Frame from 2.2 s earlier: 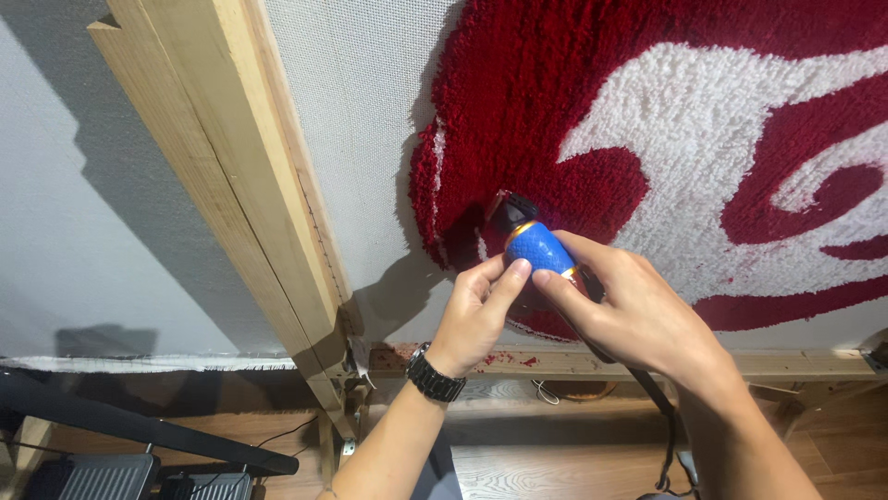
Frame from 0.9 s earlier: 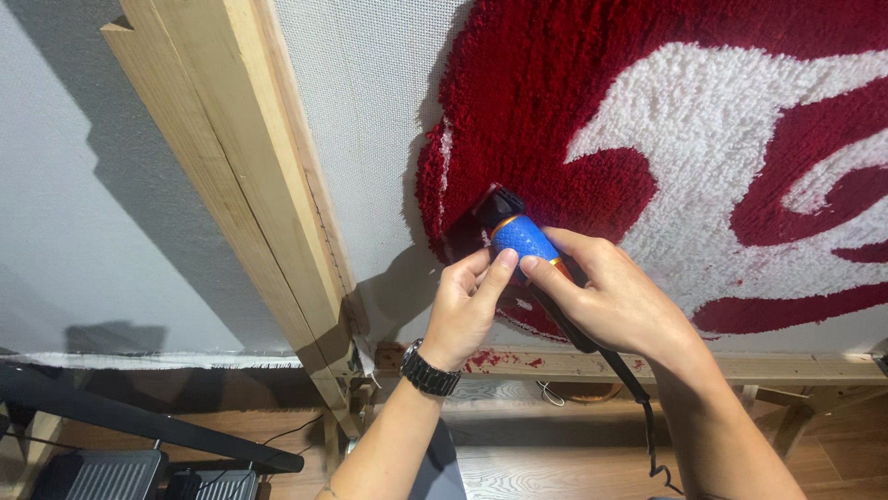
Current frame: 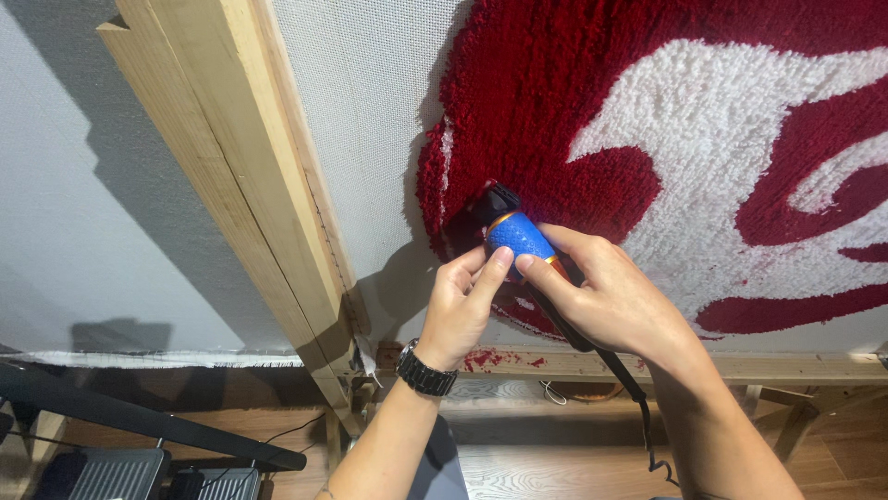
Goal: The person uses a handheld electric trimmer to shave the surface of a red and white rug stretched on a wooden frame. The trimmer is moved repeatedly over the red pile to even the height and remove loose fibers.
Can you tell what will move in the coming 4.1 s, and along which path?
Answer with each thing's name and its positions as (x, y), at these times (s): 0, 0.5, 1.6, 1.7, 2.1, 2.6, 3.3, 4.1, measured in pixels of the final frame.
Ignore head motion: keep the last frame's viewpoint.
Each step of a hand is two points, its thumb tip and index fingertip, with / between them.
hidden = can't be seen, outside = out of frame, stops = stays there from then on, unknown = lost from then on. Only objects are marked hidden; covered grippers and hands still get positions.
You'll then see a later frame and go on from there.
right hand: (528, 265)/(523, 264) (525, 264)/(525, 268) (517, 261)/(518, 268) (516, 261)/(517, 267) (513, 259)/(518, 269) (528, 270)/(531, 281) (518, 265)/(523, 276) (508, 262)/(520, 278)

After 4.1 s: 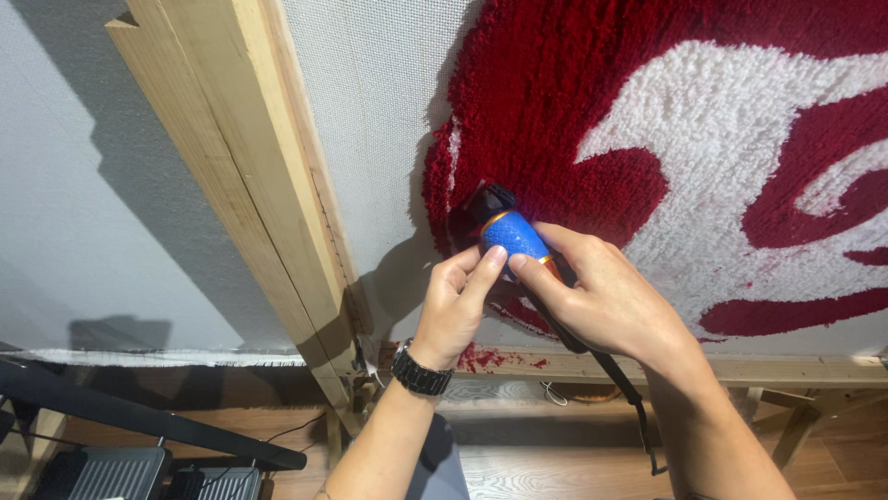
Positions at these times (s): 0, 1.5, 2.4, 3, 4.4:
electric trimmer with blue grip: (526, 256) (518, 263) (511, 257) (508, 256) (493, 273)
left hand: (503, 248)/(523, 253) (496, 254)/(510, 248) (490, 247)/(506, 244) (487, 246)/(503, 242) (483, 255)/(491, 250)
right hand: (516, 263)/(527, 279) (513, 264)/(506, 267) (506, 257)/(505, 267) (503, 259)/(504, 267) (488, 272)/(479, 248)

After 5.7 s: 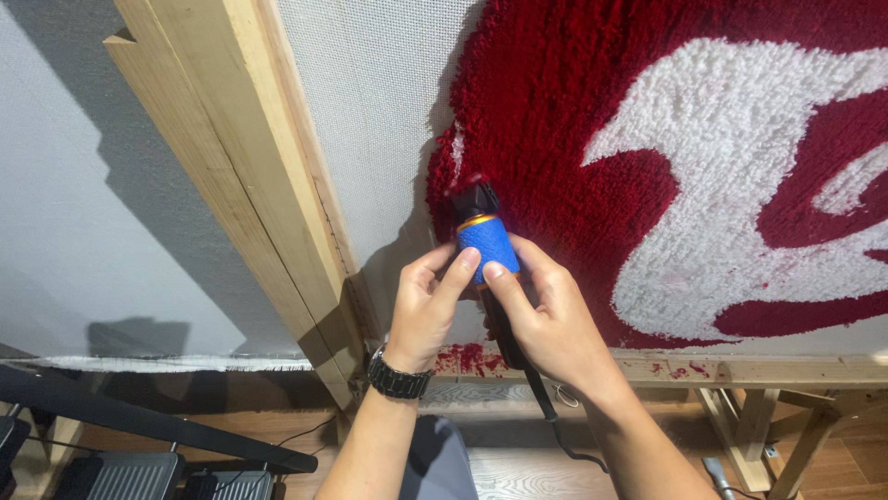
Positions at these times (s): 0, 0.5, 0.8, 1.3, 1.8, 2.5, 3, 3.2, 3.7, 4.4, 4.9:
electric trimmer with blue grip: (494, 267) (495, 263) (505, 282) (497, 292) (495, 285) (494, 280) (499, 287) (499, 284) (498, 279) (504, 280) (507, 280)
left hand: (486, 246)/(494, 245) (485, 244)/(495, 241) (495, 264)/(500, 252) (492, 276)/(499, 268) (488, 269)/(497, 269) (489, 262)/(498, 267) (495, 271)/(503, 266) (497, 267)/(503, 263) (499, 262)/(504, 258) stops
right hand: (487, 266)/(476, 240) (488, 261)/(477, 235) (500, 280)/(483, 250) (502, 294)/(475, 276) (502, 287)/(473, 270) (502, 280)/(474, 264) (501, 295)/(476, 275) (505, 293)/(478, 274) (504, 284)/(477, 265) (505, 284)/(481, 258) (507, 281)/(481, 257)

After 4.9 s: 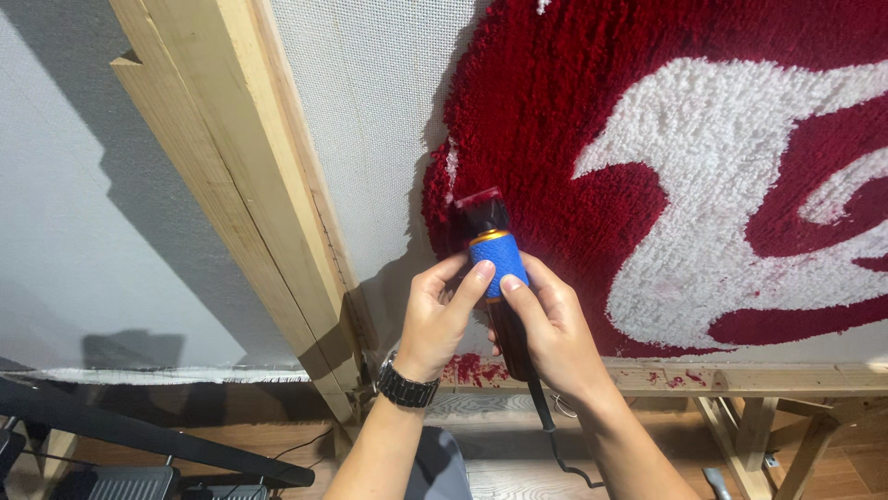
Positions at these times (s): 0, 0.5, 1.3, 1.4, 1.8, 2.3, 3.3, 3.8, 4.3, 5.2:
electric trimmer with blue grip: (502, 281) (506, 276) (509, 276) (515, 278) (530, 273) (532, 263) (525, 256) (521, 254) (514, 252) (495, 244)
left hand: (497, 261)/(500, 259) (498, 259)/(502, 260) (503, 259)/(507, 261) (502, 260)/(509, 262) (508, 265)/(515, 264) (510, 257)/(520, 257) (506, 243)/(522, 247) (500, 240)/(515, 241) (489, 241)/(508, 243) (460, 241)/(489, 251)
right hand: (502, 281)/(476, 258) (510, 276)/(483, 258) (513, 281)/(489, 256) (513, 283)/(492, 257) (531, 271)/(506, 247) (531, 261)/(516, 264) (520, 254)/(509, 261) (513, 248)/(503, 257) (508, 248)/(500, 258) (488, 249)/(490, 258)

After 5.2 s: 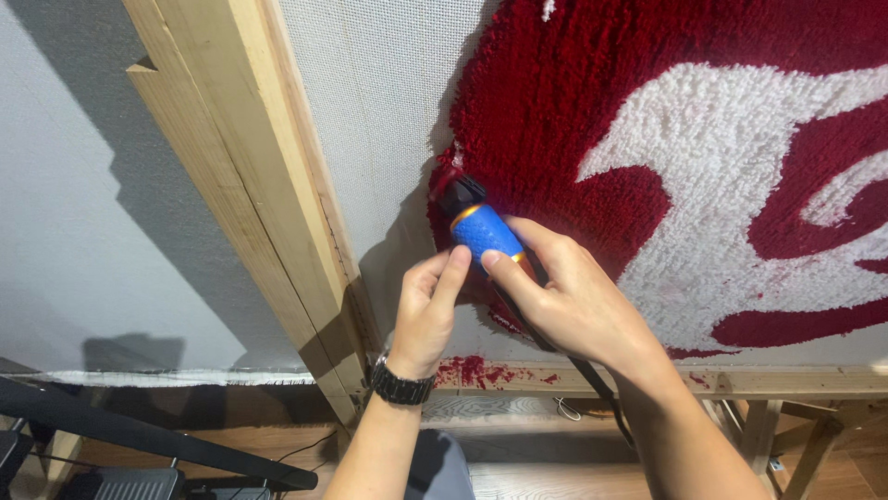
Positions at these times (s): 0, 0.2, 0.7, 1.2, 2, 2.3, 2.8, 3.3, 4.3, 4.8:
electric trimmer with blue grip: (497, 250) (524, 271) (575, 303) (526, 330) (484, 356) (484, 349) (483, 340) (481, 335) (477, 328) (476, 325)
left hand: (462, 247)/(490, 257) (446, 279)/(470, 288) (438, 294)/(447, 282) (453, 302)/(457, 288) (486, 341)/(482, 333) (484, 334)/(483, 329) (483, 323)/(484, 317) (481, 316)/(484, 310) (477, 308)/(481, 300) (475, 304)/(479, 298)
right hand: (490, 256)/(492, 264) (520, 280)/(513, 254) (564, 331)/(580, 283) (515, 341)/(514, 330) (461, 352)/(466, 363) (469, 349)/(474, 352) (464, 340)/(470, 341) (461, 333)/(469, 333) (456, 325)/(464, 326) (457, 323)/(464, 323)

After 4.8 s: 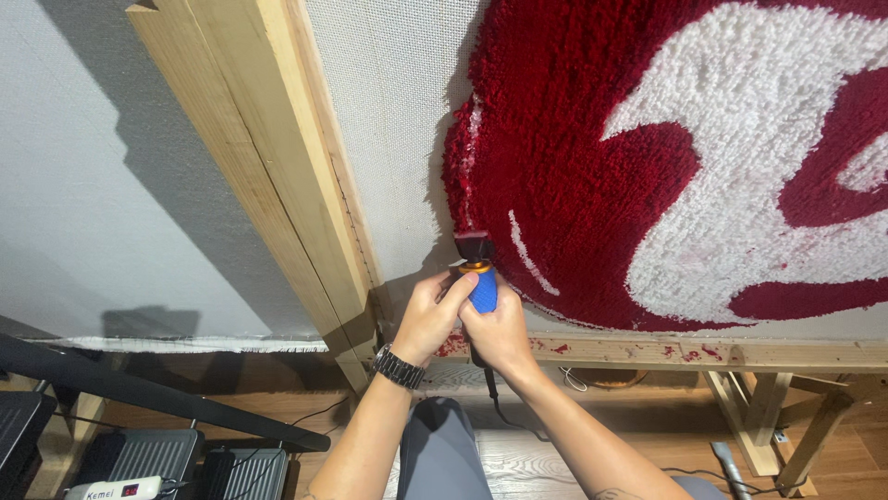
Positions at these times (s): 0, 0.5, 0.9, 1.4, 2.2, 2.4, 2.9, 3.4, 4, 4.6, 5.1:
electric trimmer with blue grip: (481, 296) (479, 290) (478, 303) (476, 301) (473, 299) (473, 298) (474, 293) (473, 288) (472, 283) (472, 280) (470, 276)
left hand: (481, 273)/(485, 269) (478, 268)/(483, 265) (477, 280)/(485, 281) (474, 277)/(482, 278) (472, 280)/(480, 280) (472, 277)/(481, 277) (472, 269)/(479, 270) (472, 263)/(479, 264) (472, 259)/(479, 260) stops
right hand: (462, 294)/(470, 294) (459, 288)/(466, 290) (459, 302)/(468, 299) (455, 300)/(465, 300) (454, 302)/(462, 304) (454, 300)/(462, 302) (456, 293)/(462, 294) (455, 287)/(459, 284) (454, 282)/(458, 282) (452, 278)/(458, 279) (449, 272)/(457, 275)

